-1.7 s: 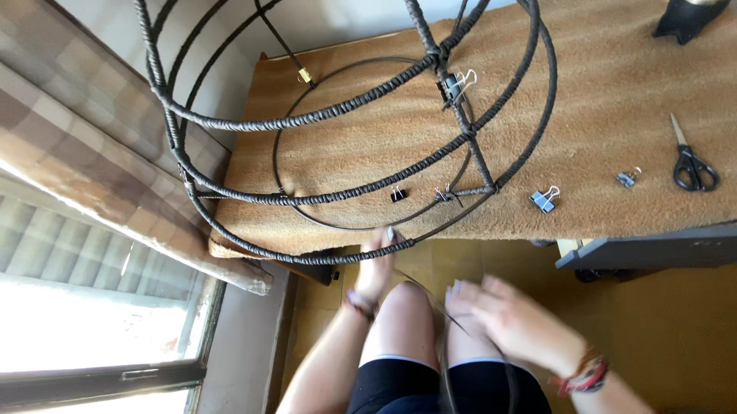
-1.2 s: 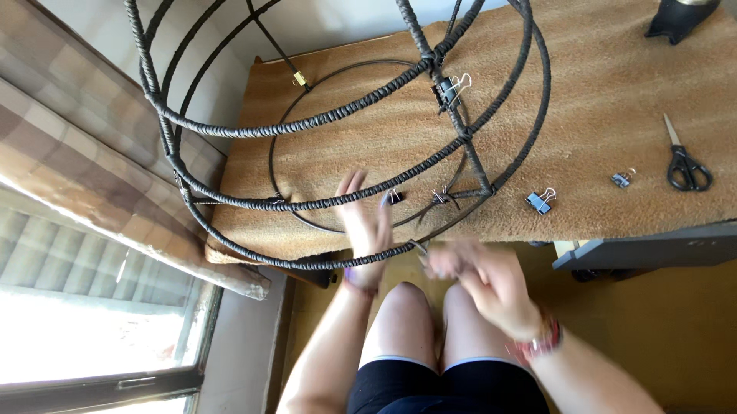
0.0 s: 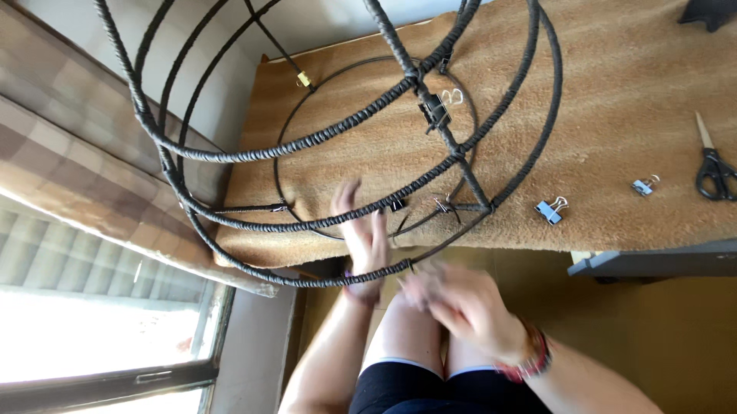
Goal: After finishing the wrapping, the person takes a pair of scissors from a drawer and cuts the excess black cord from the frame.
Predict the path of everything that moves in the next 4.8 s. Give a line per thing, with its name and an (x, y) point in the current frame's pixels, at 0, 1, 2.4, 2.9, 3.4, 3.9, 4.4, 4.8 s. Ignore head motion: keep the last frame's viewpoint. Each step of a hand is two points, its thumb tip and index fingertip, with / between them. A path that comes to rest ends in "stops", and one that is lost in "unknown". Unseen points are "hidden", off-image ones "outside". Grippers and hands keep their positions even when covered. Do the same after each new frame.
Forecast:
black cord: (417, 282) (403, 235) (416, 327) (451, 326) (401, 228) (435, 297) (410, 236) (443, 295)
left hand: (375, 226)/(369, 190) (404, 212)/(414, 209) (408, 287)/(418, 292) (424, 276)/(435, 290) (394, 202)/(401, 211) (432, 291)/(445, 297) (397, 215)/(396, 205) (396, 273)/(368, 248)
right hand: (422, 296)/(415, 304) (412, 262)/(408, 252) (430, 280)/(422, 265) (429, 354)/(457, 341) (414, 249)/(413, 244) (476, 371)/(460, 361) (469, 270)/(455, 249) (464, 352)/(452, 349)

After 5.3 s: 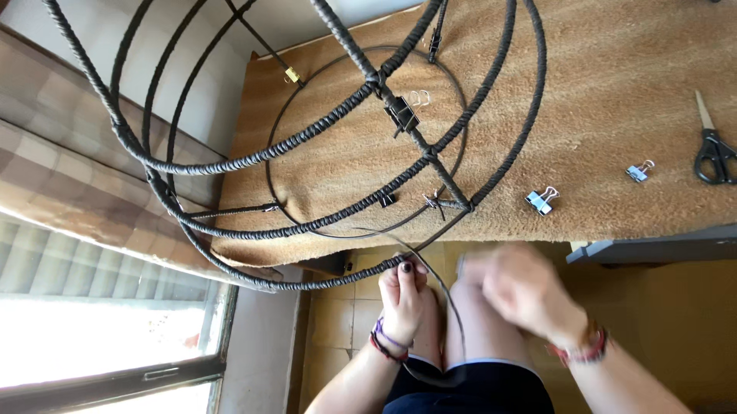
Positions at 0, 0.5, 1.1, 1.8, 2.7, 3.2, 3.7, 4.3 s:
black wire frame: (346, 152) (350, 165) (354, 137) (350, 154) stops
black cord: (449, 299) (388, 298) (332, 306) (336, 294) (370, 293) (341, 283) (406, 323) (366, 284)
left hand: (404, 265)/(425, 276) (403, 284)/(417, 300) (355, 269)/(380, 281) (389, 255)/(396, 254) (375, 266)/(386, 282) (317, 230)/(316, 201) (375, 281)/(393, 290) (348, 222)/(344, 198)
right hand: (487, 274)/(467, 269) (440, 211)/(451, 226) (406, 202)/(427, 220) (367, 270)/(379, 279) (414, 367)/(397, 354) (344, 313)/(339, 297) (441, 379)/(426, 371) (354, 308)/(362, 308)

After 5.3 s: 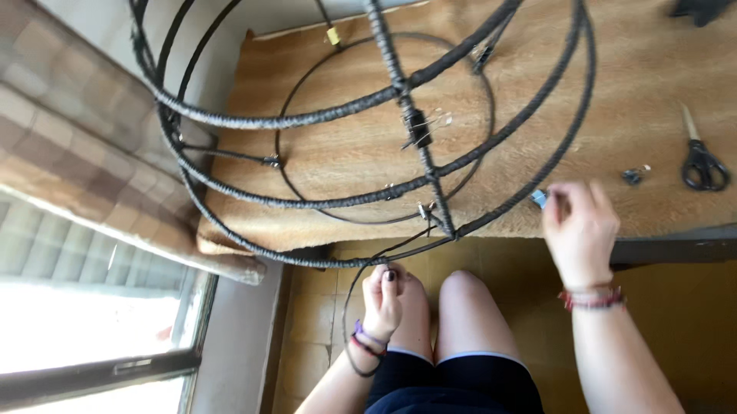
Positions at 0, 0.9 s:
left hand: (387, 270)/(407, 279) (398, 303)/(399, 275)
right hand: (541, 204)/(544, 191) (381, 206)/(382, 209)

